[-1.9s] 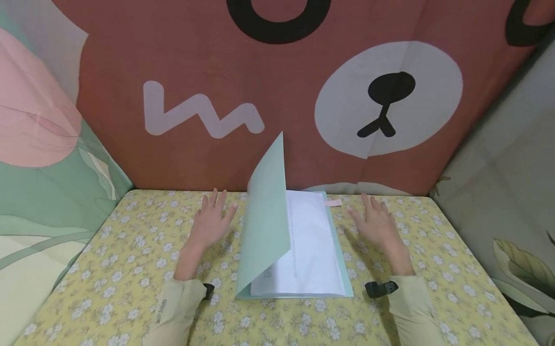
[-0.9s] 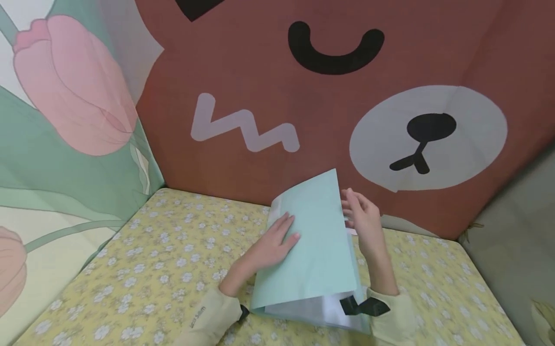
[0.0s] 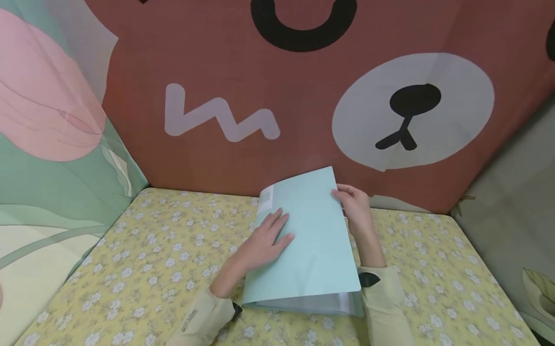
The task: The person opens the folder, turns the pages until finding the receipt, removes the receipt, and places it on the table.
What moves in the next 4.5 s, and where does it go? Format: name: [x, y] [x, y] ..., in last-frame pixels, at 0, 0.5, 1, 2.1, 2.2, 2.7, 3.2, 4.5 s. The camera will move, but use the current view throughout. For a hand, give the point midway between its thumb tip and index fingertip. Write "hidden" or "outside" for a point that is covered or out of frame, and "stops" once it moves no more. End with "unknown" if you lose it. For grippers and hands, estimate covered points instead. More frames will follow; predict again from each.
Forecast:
mint green folder: [302, 243] [304, 245] [297, 242] [250, 245] [250, 245] [246, 245] [248, 247] [255, 253]
left hand: [293, 224] [295, 230] [291, 224] [248, 194] [240, 194] [191, 197] [160, 206] [269, 241]
right hand: [337, 188] [341, 194] [334, 186] [260, 207] [255, 211] [261, 214] [291, 203] [329, 200]

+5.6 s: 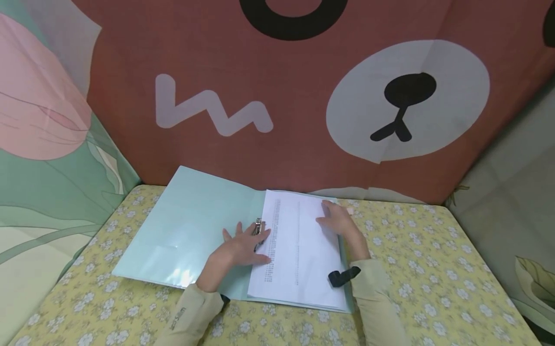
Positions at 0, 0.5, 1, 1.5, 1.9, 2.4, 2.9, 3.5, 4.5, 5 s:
white sheet with narrow text strip: [298, 249] [298, 249] [298, 249] [298, 249] [299, 248] [297, 245] [295, 243] [292, 240] [249, 237] [228, 245]
right hand: [324, 209] [323, 210] [326, 209] [328, 207] [327, 206] [334, 193] [335, 193] [327, 197] [296, 185] [275, 189]

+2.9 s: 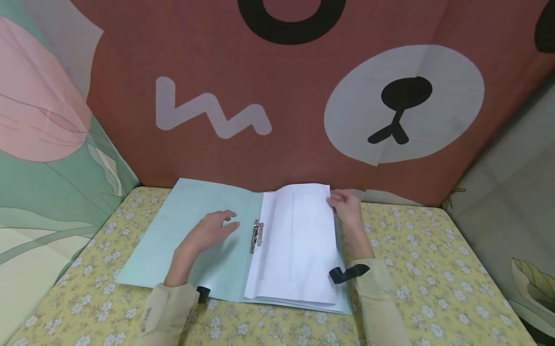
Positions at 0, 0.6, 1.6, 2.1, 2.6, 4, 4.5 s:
white sheet with narrow text strip: [293, 243] [291, 240] [251, 238] [233, 244] [220, 252] [227, 237] [227, 240]
left hand: [239, 222] [232, 222] [223, 205] [225, 205] [225, 219] [203, 211] [201, 219]
right hand: [333, 195] [326, 198] [294, 186] [273, 191] [252, 201] [286, 183] [299, 179]

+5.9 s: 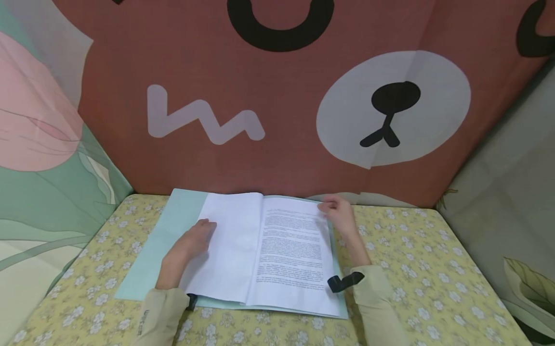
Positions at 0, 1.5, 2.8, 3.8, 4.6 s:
left hand: [211, 233] [222, 238] stops

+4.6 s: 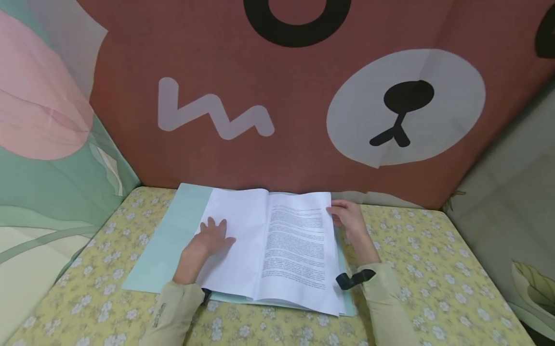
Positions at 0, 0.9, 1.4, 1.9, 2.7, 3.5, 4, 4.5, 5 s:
white sheet with dense text: [299, 250] [299, 247] [296, 245] [288, 244] [258, 245] [251, 246] [249, 242] [247, 242] [236, 242]
right hand: [330, 204] [321, 204] [317, 199] [299, 195] [264, 193] [256, 193] [281, 191] [311, 197] [321, 199]

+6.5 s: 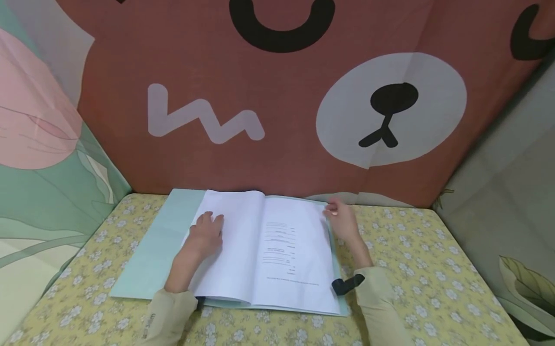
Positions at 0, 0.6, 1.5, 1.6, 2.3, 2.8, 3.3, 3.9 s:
left hand: [224, 226] [250, 243] [230, 238] [230, 238] unknown
right hand: [328, 205] [325, 210] [324, 213] [324, 212] [322, 212] [320, 213] [323, 207] [327, 199]

